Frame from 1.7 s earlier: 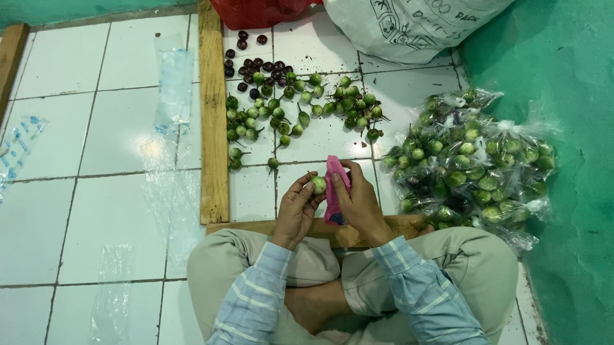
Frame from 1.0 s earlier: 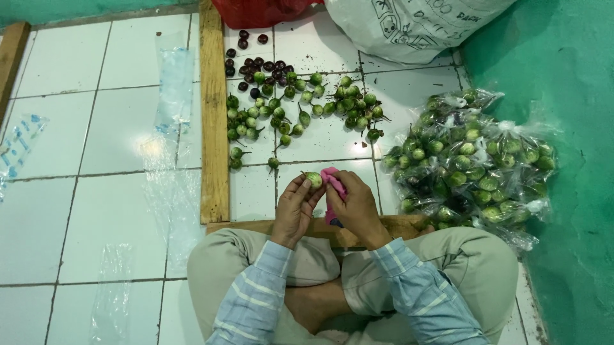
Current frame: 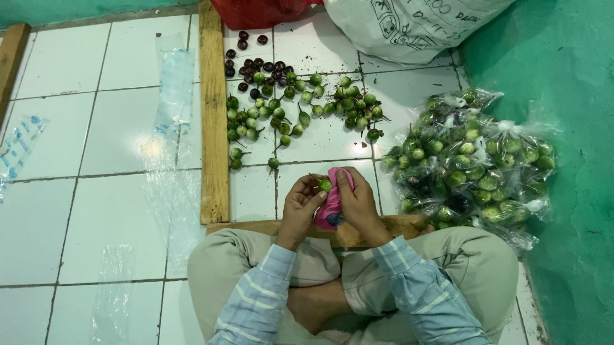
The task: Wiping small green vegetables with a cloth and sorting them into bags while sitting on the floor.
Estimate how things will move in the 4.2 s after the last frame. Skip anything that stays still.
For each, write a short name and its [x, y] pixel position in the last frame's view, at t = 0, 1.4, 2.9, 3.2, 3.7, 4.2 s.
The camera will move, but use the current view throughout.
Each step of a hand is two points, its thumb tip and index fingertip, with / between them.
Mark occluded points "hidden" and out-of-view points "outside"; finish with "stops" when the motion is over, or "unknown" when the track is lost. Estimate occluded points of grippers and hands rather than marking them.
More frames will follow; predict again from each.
left hand: [325, 191]/[320, 176] [323, 190]/[319, 174] [319, 190]/[317, 176] [320, 187]/[315, 173] [312, 181]/[317, 174] [316, 183]/[318, 177]
right hand: [339, 172]/[329, 176] [329, 179]/[323, 181] [328, 177]/[320, 180] [328, 179]/[321, 175] [328, 176]/[320, 173] [321, 182]/[318, 175]

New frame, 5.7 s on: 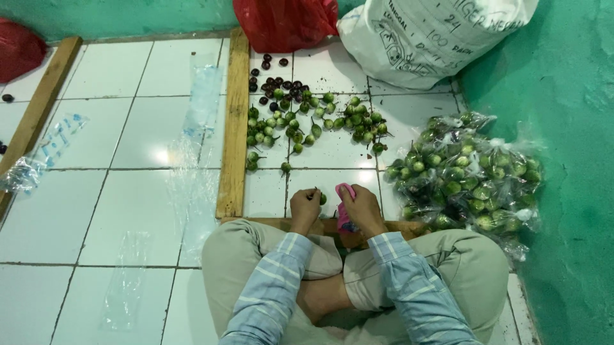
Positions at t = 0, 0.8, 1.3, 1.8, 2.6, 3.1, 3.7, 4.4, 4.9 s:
pink cloth: [344, 205] [357, 202] [350, 209] [351, 197] [350, 181] [353, 183] [343, 204] [343, 232] [352, 226]
small round green eggplant: [269, 141] [269, 141] [269, 141] [269, 141] hidden hidden hidden hidden [330, 215]
left hand: [318, 190]/[316, 190] [317, 204]/[314, 196] [336, 202]/[338, 204] [316, 184]/[317, 182] [278, 145]/[274, 136] [272, 144]/[272, 142] [338, 200]/[340, 196] [325, 226]/[326, 224] [318, 212]/[321, 211]
right hand: [341, 187]/[347, 201] [355, 203]/[372, 196] [344, 198]/[354, 200] [344, 198]/[349, 197] [348, 181]/[356, 179] [347, 179]/[358, 178] [329, 207]/[344, 191] [344, 215]/[338, 228] [365, 209]/[361, 207]

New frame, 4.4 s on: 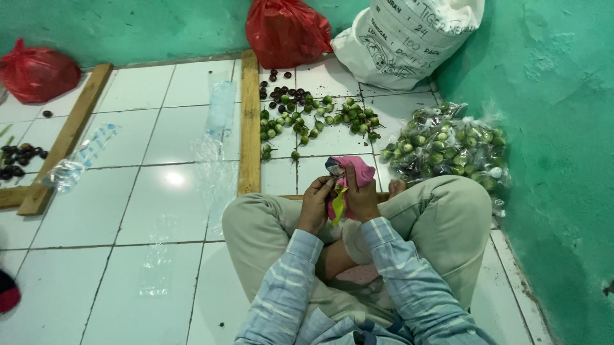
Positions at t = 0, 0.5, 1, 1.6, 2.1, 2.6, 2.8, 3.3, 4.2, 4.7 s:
pink cloth: [348, 181] [355, 175] [345, 138] [358, 129] [344, 136] [350, 124] [346, 136] [347, 126] [348, 127] [338, 134]
small round green eggplant: hidden [337, 170] [331, 144] [338, 144] [339, 144] [339, 145] [338, 144] [337, 143] [334, 151] [332, 149]
left hand: [334, 180]/[334, 179] [328, 168]/[330, 167] [324, 142]/[326, 143] [331, 143]/[333, 145] [338, 144]/[337, 146] [334, 143]/[333, 145] [336, 145]/[333, 145] [331, 141]/[330, 143] [329, 146]/[331, 144] [332, 150]/[330, 146]
right hand: [348, 165]/[344, 181] [364, 159]/[361, 160] [332, 144]/[337, 130] [351, 125]/[348, 125] [342, 141]/[341, 129] [350, 120]/[343, 124] [336, 136]/[340, 130] [356, 119]/[347, 120] [346, 127]/[343, 124] [335, 138]/[334, 128]

